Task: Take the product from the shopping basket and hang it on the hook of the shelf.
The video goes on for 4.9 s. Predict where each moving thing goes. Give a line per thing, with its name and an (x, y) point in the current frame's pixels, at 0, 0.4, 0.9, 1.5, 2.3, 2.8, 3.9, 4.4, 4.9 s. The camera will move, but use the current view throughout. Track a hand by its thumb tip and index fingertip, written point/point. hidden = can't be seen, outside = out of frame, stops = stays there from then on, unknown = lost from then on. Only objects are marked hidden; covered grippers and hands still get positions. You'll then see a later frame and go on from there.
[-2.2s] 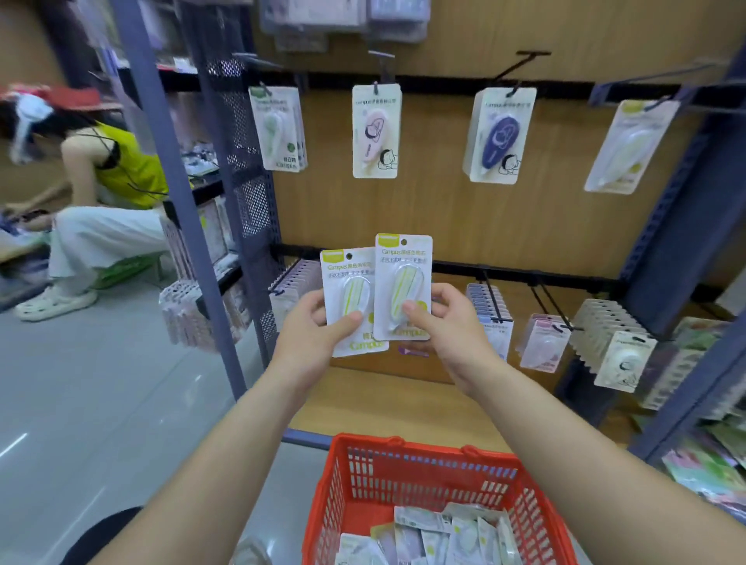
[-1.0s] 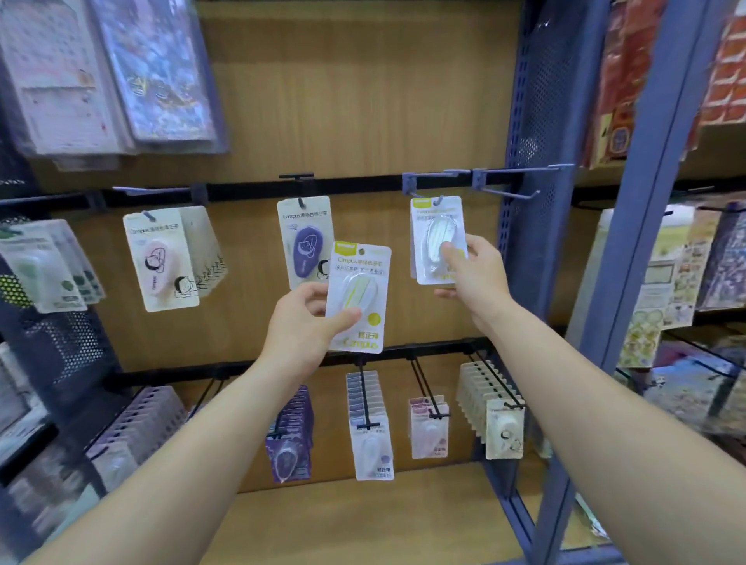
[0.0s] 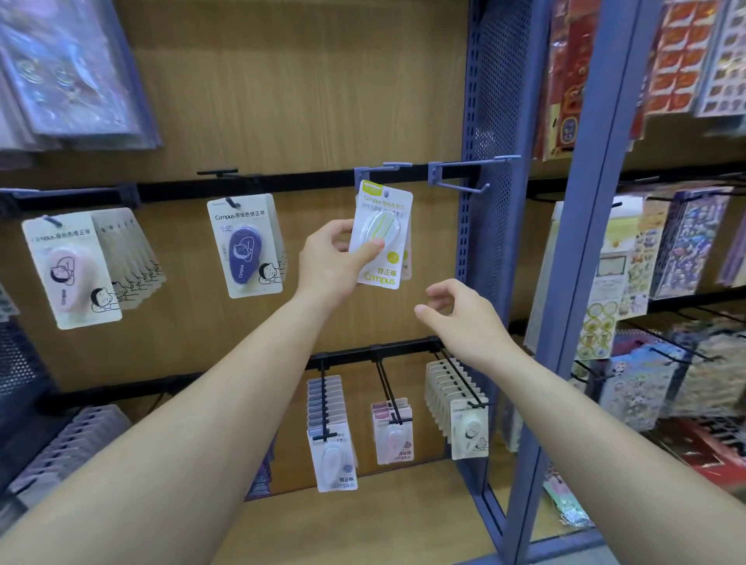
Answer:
left hand: (380, 242)/(365, 225) (368, 241)/(359, 224) (301, 503)/(295, 464) outside outside outside outside outside outside
right hand: (419, 304)/(425, 292) (413, 312)/(421, 297) (373, 446)/(388, 420) outside outside outside outside outside outside

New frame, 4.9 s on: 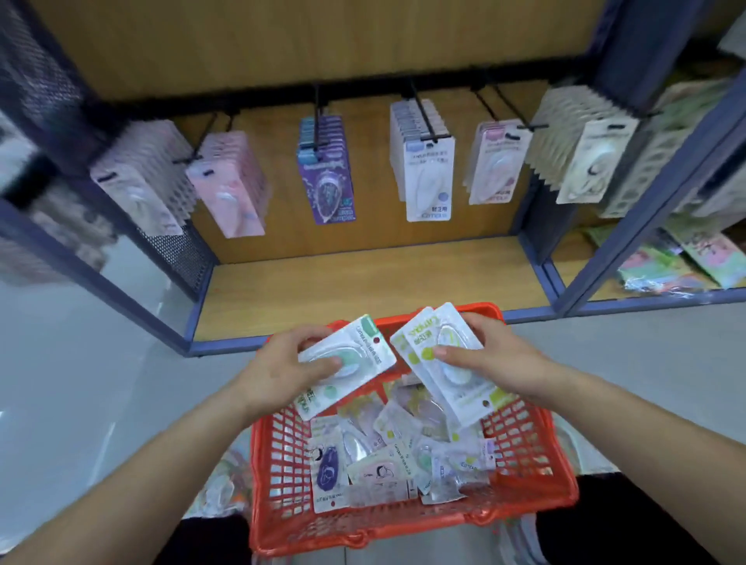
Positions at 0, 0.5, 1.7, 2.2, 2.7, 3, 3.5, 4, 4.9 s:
green-label correction tape pack: (343, 365) (358, 367) (370, 396) (371, 265) (303, 205) (272, 105) outside outside outside
yellow-label correction tape pack: (458, 362) (445, 382) (406, 333) (402, 291) (382, 243) (371, 134) outside outside outside
yellow-label correction tape pack: (415, 347) (391, 370) (381, 319) (354, 274) (319, 219) (285, 97) outside outside outside
left hand: (342, 359)/(342, 340) (344, 337)/(355, 341) (413, 367)/(385, 322) (413, 318)/(377, 276) (333, 234)/(316, 223) (307, 129)/(287, 119) outside outside outside
right hand: (434, 351)/(433, 332) (432, 381)/(424, 349) (413, 332)/(432, 292) (414, 294)/(425, 259) (395, 249)/(400, 225) (397, 126)/(392, 83) outside outside outside

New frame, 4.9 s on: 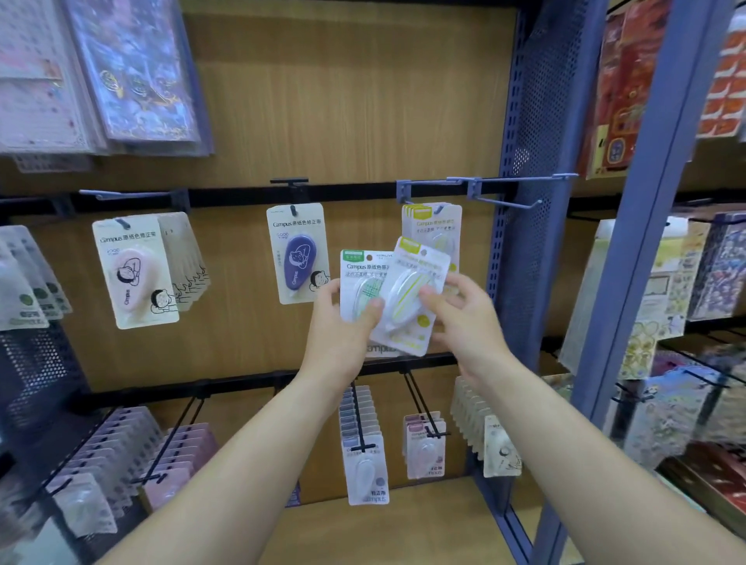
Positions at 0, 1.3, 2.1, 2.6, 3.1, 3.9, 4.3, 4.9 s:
green-label correction tape pack: (367, 298) (314, 313) outside outside outside hidden hidden hidden
yellow-label correction tape pack: (409, 295) (430, 253) hidden hidden hidden hidden hidden hidden
left hand: (380, 299)/(355, 279) (306, 326)/(296, 298) outside outside outside outside outside outside
right hand: (423, 287)/(423, 279) (328, 320)/(334, 299) outside/(2, 291) outside (6, 301)/(38, 290) outside outside outside

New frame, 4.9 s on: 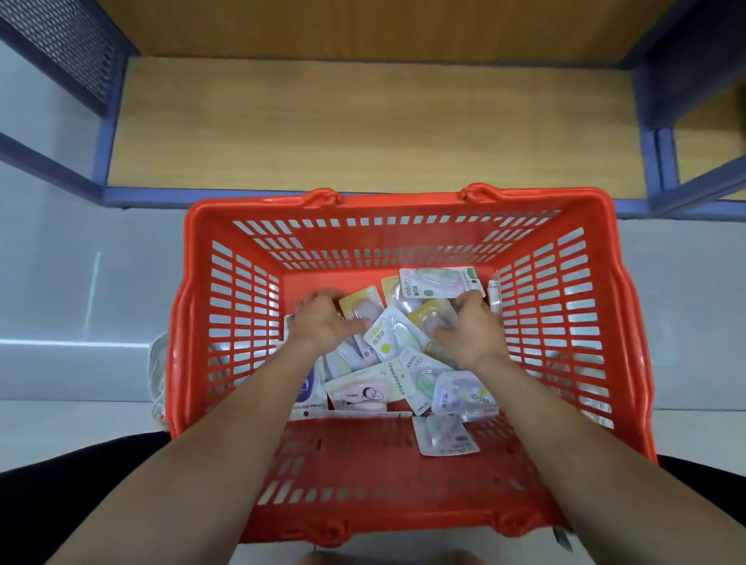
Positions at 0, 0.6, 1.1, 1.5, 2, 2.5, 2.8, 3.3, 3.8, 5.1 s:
pink and yellow correction tape pack: (399, 294) (399, 294) (399, 294) (399, 294) (382, 301) (356, 309) (346, 308) (356, 302) (485, 371) hidden
pink and yellow correction tape pack: (436, 323) (418, 305) (381, 313) (342, 326) (339, 325) (330, 323) (321, 334) (326, 333) (338, 310) hidden
pink and yellow correction tape pack: (364, 312) (349, 289) (348, 314) hidden hidden hidden hidden hidden hidden hidden
left hand: (378, 324)/(345, 302) (346, 293)/(334, 265) (378, 300)/(363, 281) (349, 306)/(335, 295) (344, 307)/(331, 299) (334, 303)/(320, 296) (322, 311)/(313, 308) (328, 315)/(315, 310) (347, 283)/(317, 255) unknown
right hand: (438, 325)/(459, 310) (422, 293)/(423, 282) (391, 296)/(396, 293) (430, 322)/(427, 316) (396, 327)/(397, 302) (384, 331)/(379, 317) (354, 309)/(362, 285) (357, 304)/(371, 294) (438, 262)/(444, 270) (700, 326)/(739, 281)

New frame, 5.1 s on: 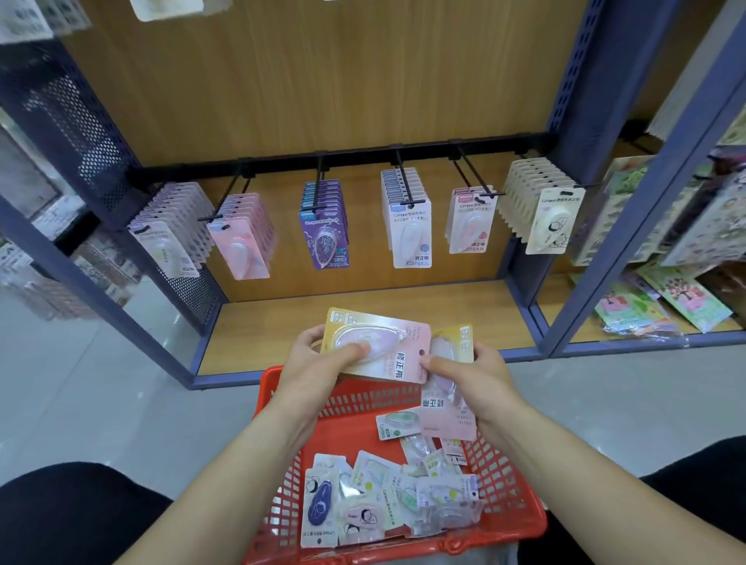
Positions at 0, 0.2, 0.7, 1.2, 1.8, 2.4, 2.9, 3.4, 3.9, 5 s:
pink and yellow correction tape pack: (449, 382) (457, 365) (432, 344) (382, 371) (399, 360) (438, 294) (485, 198) outside outside outside
pink and yellow correction tape pack: (377, 346) (380, 361) (324, 352) (324, 341) (297, 321) (337, 277) (400, 183) outside outside outside
pink and yellow correction tape pack: hidden hidden hidden hidden hidden hidden (365, 155) hidden hidden outside
left hand: (375, 351)/(342, 328) (381, 374)/(355, 341) (329, 375)/(326, 360) (343, 355)/(309, 332) (320, 340)/(281, 308) (357, 299)/(316, 259) (427, 205)/(373, 162) (538, 1)/outside outside outside
right hand: (421, 362)/(429, 350) (427, 350)/(437, 335) (421, 303)/(417, 304) (367, 339)/(366, 312) (400, 363)/(407, 326) (429, 281)/(445, 253) (464, 190)/(459, 146) outside outside outside

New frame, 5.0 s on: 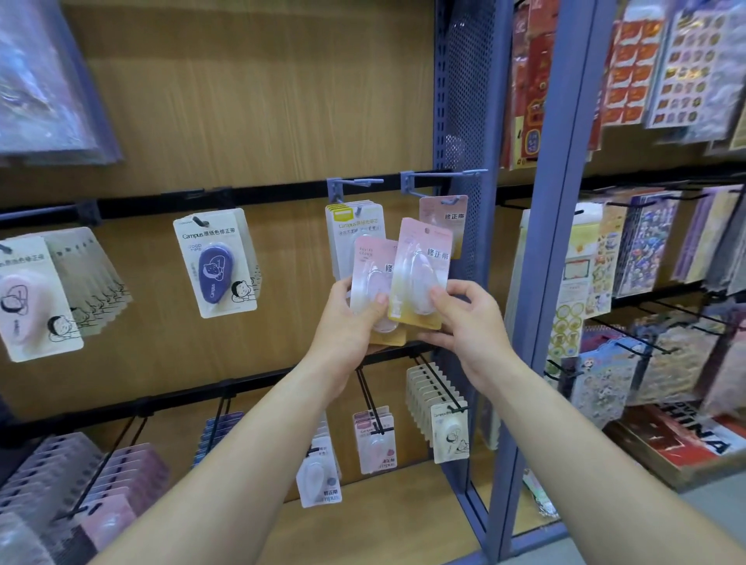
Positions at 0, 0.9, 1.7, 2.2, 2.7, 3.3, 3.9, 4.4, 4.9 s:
pink and yellow correction tape pack: (420, 273) (447, 236) (426, 218) hidden hidden hidden hidden hidden hidden
pink and yellow correction tape pack: (373, 285) (382, 286) (457, 234) (453, 241) hidden hidden hidden hidden hidden
pink and yellow correction tape pack: hidden hidden (386, 271) (394, 265) (451, 228) (446, 239) (453, 241) hidden hidden
left hand: (386, 292)/(373, 280) (383, 286)/(368, 271) (384, 280)/(374, 263) (393, 278)/(380, 261) (449, 237)/(438, 211) (445, 244)/(433, 225) (376, 487)/(365, 452) outside outside
right hand: (433, 286)/(435, 287) (461, 254)/(473, 250) (467, 236)/(465, 217) (466, 239)/(465, 223) (491, 258)/(495, 251) (479, 286)/(483, 277) (424, 448)/(435, 416) outside outside

